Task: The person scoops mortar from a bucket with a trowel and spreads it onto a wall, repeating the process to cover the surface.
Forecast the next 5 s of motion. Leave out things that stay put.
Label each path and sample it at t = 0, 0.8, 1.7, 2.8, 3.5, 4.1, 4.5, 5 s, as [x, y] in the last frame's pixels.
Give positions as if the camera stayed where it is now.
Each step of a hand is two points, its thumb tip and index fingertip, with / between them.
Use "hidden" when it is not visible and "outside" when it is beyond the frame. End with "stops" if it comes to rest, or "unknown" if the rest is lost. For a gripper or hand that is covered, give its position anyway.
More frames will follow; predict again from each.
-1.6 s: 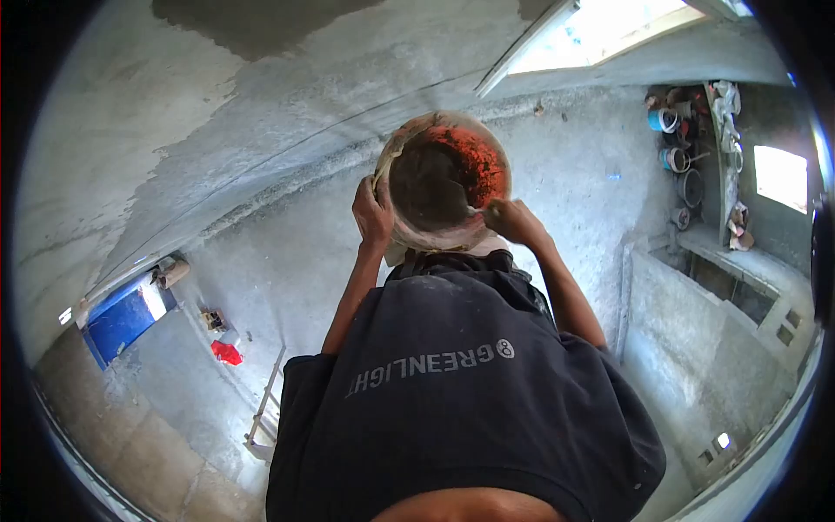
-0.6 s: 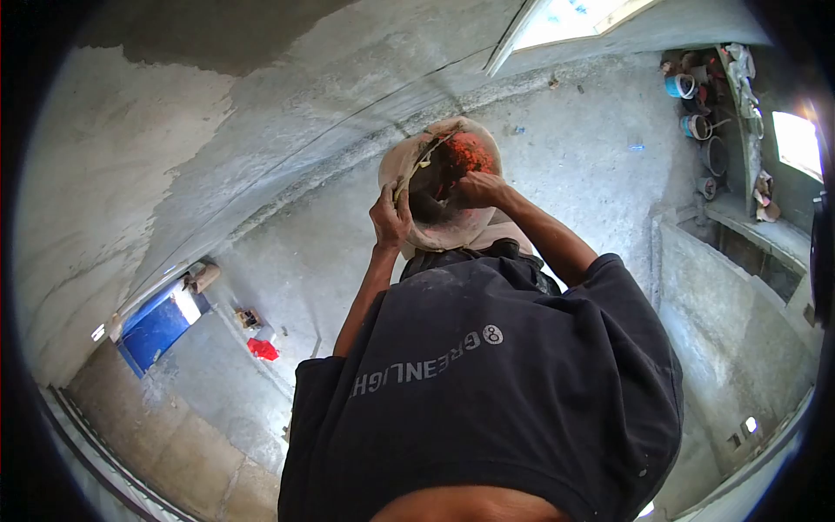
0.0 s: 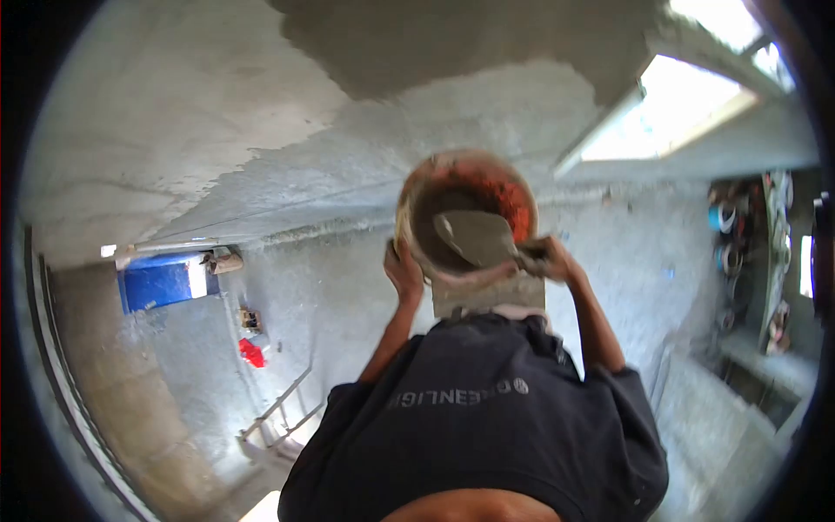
orange mortar bucket: [466, 218] [457, 263] [467, 253] [464, 257] [459, 261] stops
pointed metal trowel: [488, 243] outside hidden hidden outside hidden hidden hidden
left hand: [400, 239]/[406, 244] [413, 293]/[419, 298] [436, 282]/[434, 284] [429, 296]/[433, 299] [418, 298]/[423, 303] stops
right hand: [520, 262]/[517, 259] [395, 18]/[388, 15] unknown

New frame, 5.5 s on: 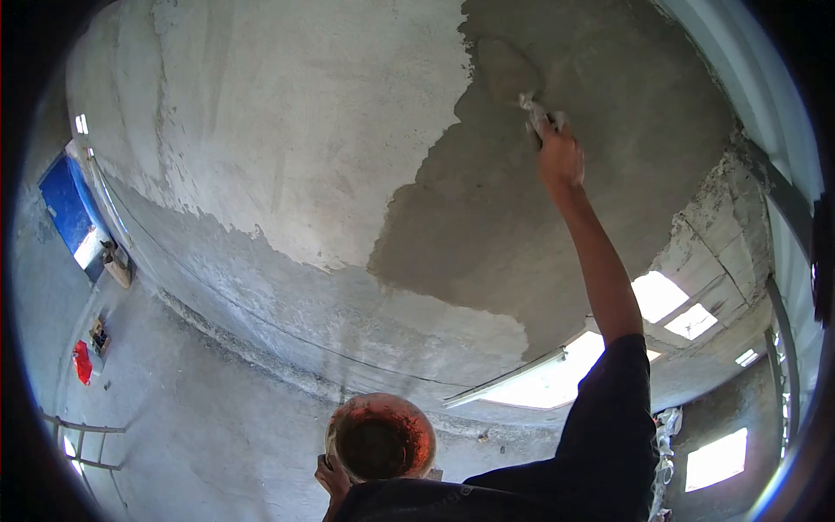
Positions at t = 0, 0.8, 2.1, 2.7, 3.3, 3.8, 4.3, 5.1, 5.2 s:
pointed metal trowel: [518, 87] [486, 150] [487, 132] [489, 128] [507, 96] [498, 134] [493, 158] [528, 231] [513, 292]
right hand: [540, 136]/[539, 125] [516, 186]/[514, 173] [518, 180]/[514, 165] [526, 167]/[521, 155] [531, 143]/[534, 131] [527, 174]/[528, 159] [525, 192]/[521, 175] [537, 268]/[542, 254] [527, 324]/[534, 311]

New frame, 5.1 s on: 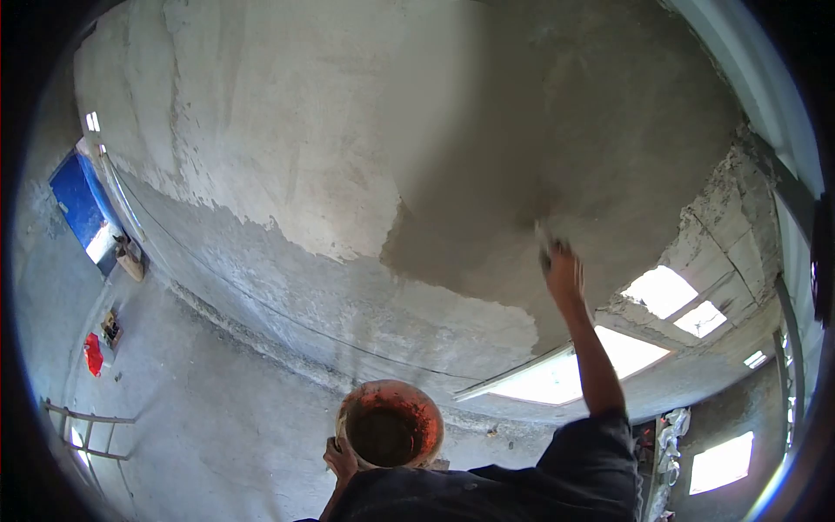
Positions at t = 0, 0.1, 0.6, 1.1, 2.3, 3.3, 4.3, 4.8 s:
orange mortar bucket: [389, 427] [389, 427] [392, 422] [388, 428] [400, 435] [435, 441] [473, 413] [506, 407]
pointed metal trowel: [536, 222] [522, 282] [459, 436] [402, 430] [442, 437] hidden hidden [430, 392]
left hand: [341, 438]/[342, 444] [342, 436]/[337, 441] [350, 422]/[340, 428] [343, 437]/[335, 442] [352, 425]/[342, 431] [412, 421]/[408, 414] [469, 386]/[470, 376] [506, 370]/[497, 359]
right hand: [545, 258]/[550, 245] [535, 314]/[542, 301] [457, 454]/[461, 452] [429, 443]/[430, 438] [439, 440]/[443, 437] [442, 443]/[441, 439] [444, 419]/[443, 417] [449, 414]/[440, 410]

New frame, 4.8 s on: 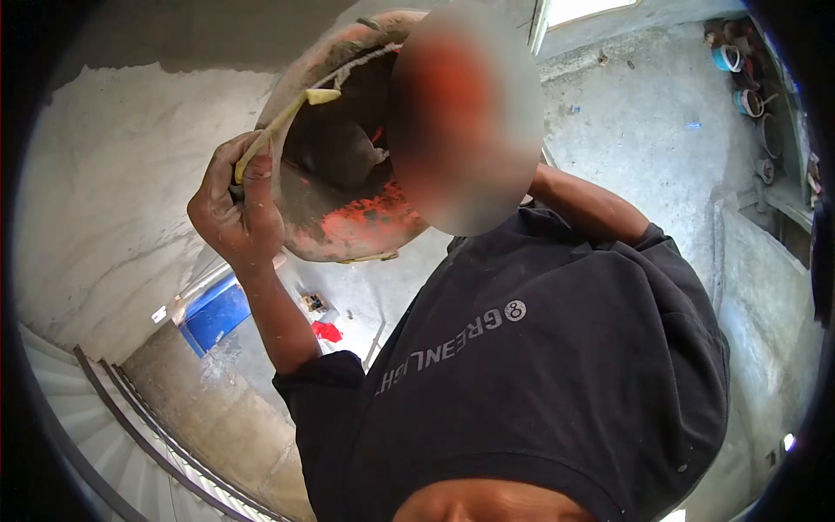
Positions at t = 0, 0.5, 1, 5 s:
orange mortar bucket: [372, 137] [377, 117] [425, 168] hidden
pointed metal trowel: [359, 155] [422, 113] [378, 28] hidden
left hand: [266, 144]/[261, 135] [269, 149]/[277, 151] [393, 160]/[389, 161] unknown
right hand: [402, 154]/[403, 150] [473, 111]/[481, 111] [427, 63]/[418, 53] unknown

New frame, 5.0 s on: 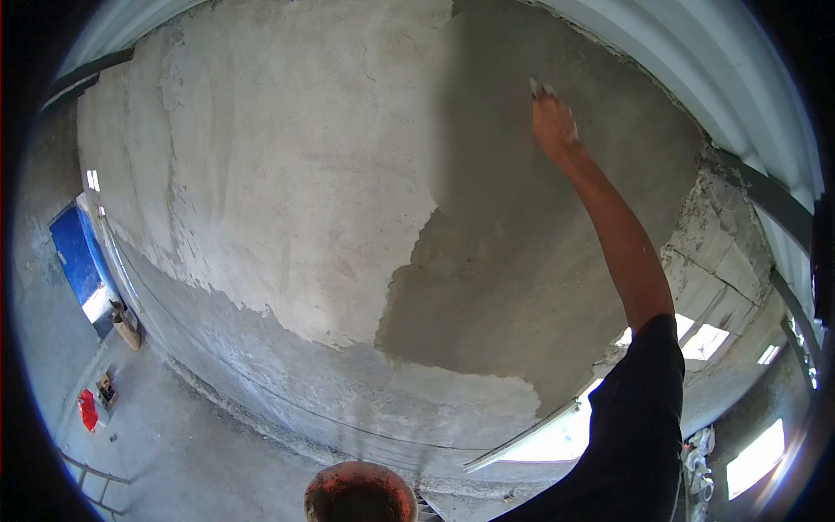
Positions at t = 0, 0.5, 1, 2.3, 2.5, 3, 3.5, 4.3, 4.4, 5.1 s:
pointed metal trowel: hidden hidden [506, 52] [529, 71] [529, 91] [523, 79] [523, 72] [534, 102] [534, 117] [464, 105]

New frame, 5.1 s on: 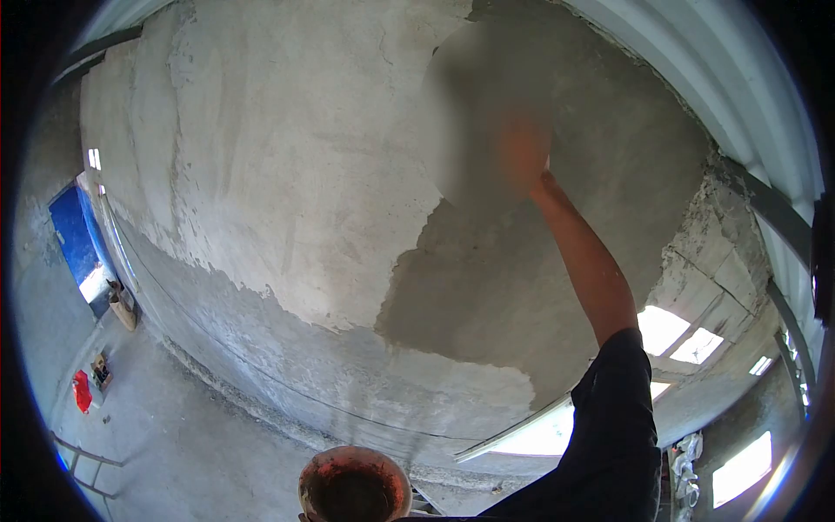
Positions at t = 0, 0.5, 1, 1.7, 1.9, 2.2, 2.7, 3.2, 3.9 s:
pointed metal trowel: [483, 94] hidden hidden hidden hidden [544, 165] [477, 114] hidden hidden
left hand: [329, 518]/[327, 521] [312, 514]/[312, 515] [312, 515]/[312, 514] [312, 519]/[313, 517] [316, 516]/[312, 516] [318, 514]/[313, 517] [314, 515]/[312, 514] stops
right hand: [495, 123]/[499, 113] [526, 145]/[527, 134] [536, 116]/[543, 103] [530, 141]/[533, 130] [528, 137]/[528, 125] [552, 188]/[549, 165] [503, 157]/[501, 143] [522, 134]/[521, 120] [525, 112]/[528, 99]

